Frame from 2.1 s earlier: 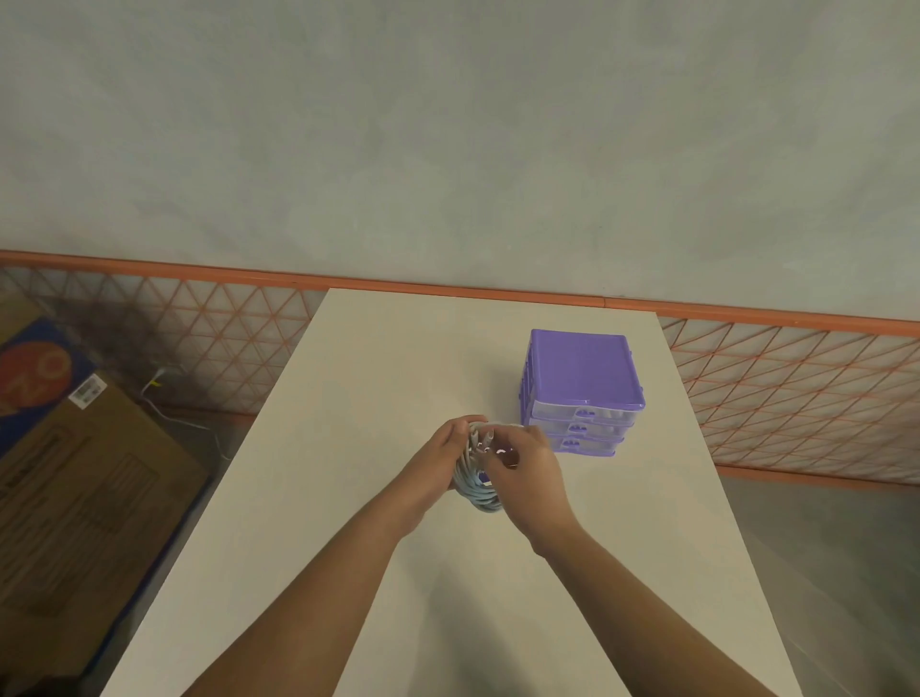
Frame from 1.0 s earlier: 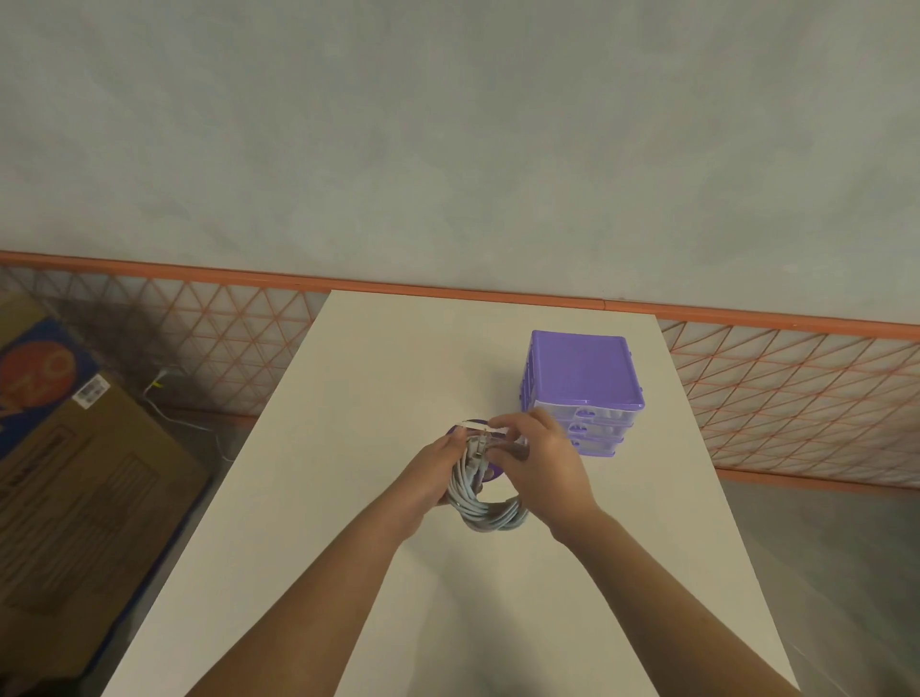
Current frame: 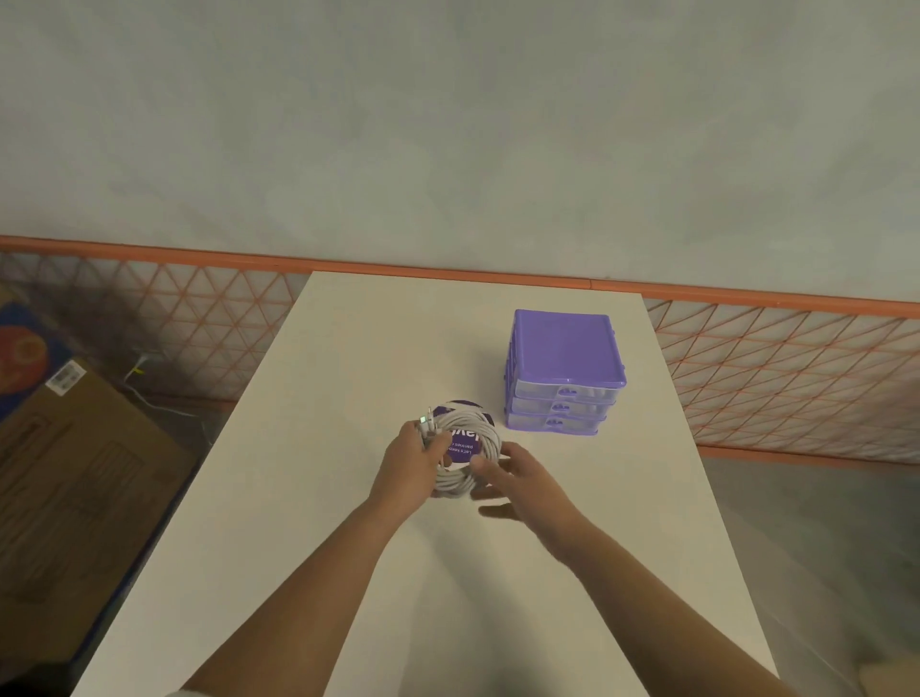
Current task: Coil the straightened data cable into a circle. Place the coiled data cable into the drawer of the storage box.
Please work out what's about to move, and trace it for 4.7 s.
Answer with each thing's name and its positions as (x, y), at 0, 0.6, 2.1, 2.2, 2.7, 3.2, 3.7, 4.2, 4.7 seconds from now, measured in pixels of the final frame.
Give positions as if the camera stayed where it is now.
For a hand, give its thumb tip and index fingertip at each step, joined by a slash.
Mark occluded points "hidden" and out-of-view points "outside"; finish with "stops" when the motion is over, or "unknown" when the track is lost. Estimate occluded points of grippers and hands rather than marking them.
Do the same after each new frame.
coiled gray data cable: (459, 451) (506, 542) (510, 549) stops
clear plastic drawer with purple handle: (553, 423) (553, 423) (563, 414) (561, 416) (555, 434) (560, 443) (563, 459) stops
left hand: (445, 429)/(436, 434) (495, 531)/(490, 545) (549, 368)/(543, 367) (549, 371)/(543, 370) (551, 365)/(544, 369) (546, 372)/(540, 367) (552, 370)/(529, 368) (485, 514)/(473, 525) (494, 548)/(486, 536)
right hand: (474, 456)/(474, 456) (527, 536)/(530, 526) (552, 426)/(553, 428) (552, 427)/(551, 428) (555, 453)/(550, 462) (588, 452)/(610, 444) (594, 481)/(615, 472) (544, 538)/(570, 570) (538, 559)/(554, 551)

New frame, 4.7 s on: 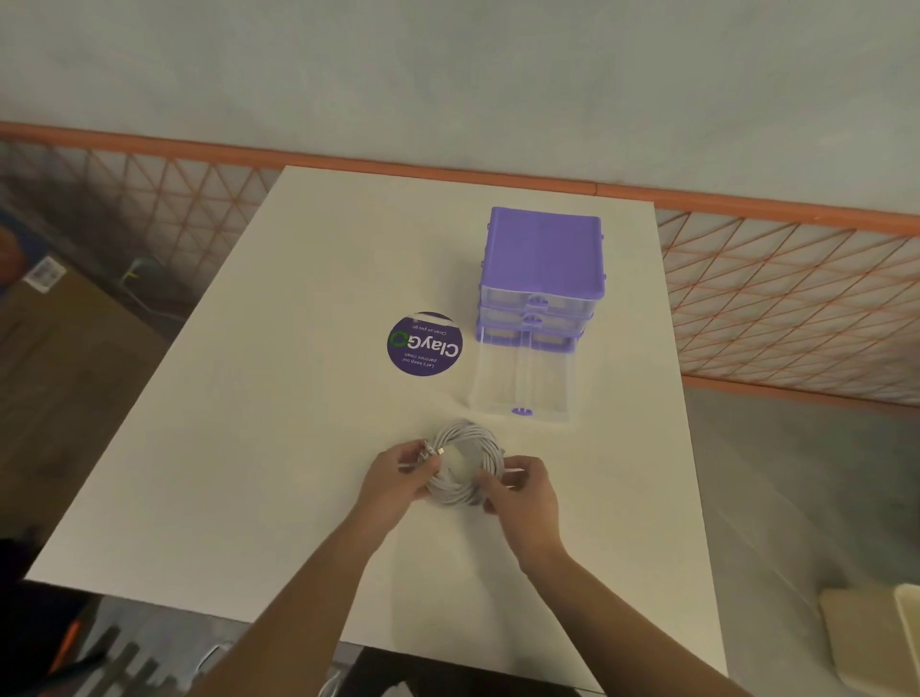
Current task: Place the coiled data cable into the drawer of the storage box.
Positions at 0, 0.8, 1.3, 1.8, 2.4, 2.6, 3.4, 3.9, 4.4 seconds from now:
coiled gray data cable: (461, 463) (525, 358) (524, 368) (523, 367) (519, 353) (519, 353) (511, 351) (517, 347) (522, 344)
clear plastic drawer with purple handle: (523, 381) (523, 381) (523, 381) (523, 381) (520, 371) (518, 363) (514, 362) (521, 357) (528, 350)
left hand: (439, 461)/(434, 449) (519, 369)/(488, 330) (512, 383)/(495, 339) (521, 372)/(499, 333) (533, 276)/(477, 267) (532, 277)/(478, 269) (532, 276)/(483, 270) (533, 275)/(479, 265) (515, 375)/(490, 300)
right hand: (480, 473)/(500, 467) (546, 355)/(561, 368) (548, 366)/(565, 365) (541, 376)/(554, 353) (524, 401)/(542, 369) (523, 389)/(541, 359) (492, 377)/(507, 335) (509, 377)/(535, 350) (520, 367)/(568, 307)

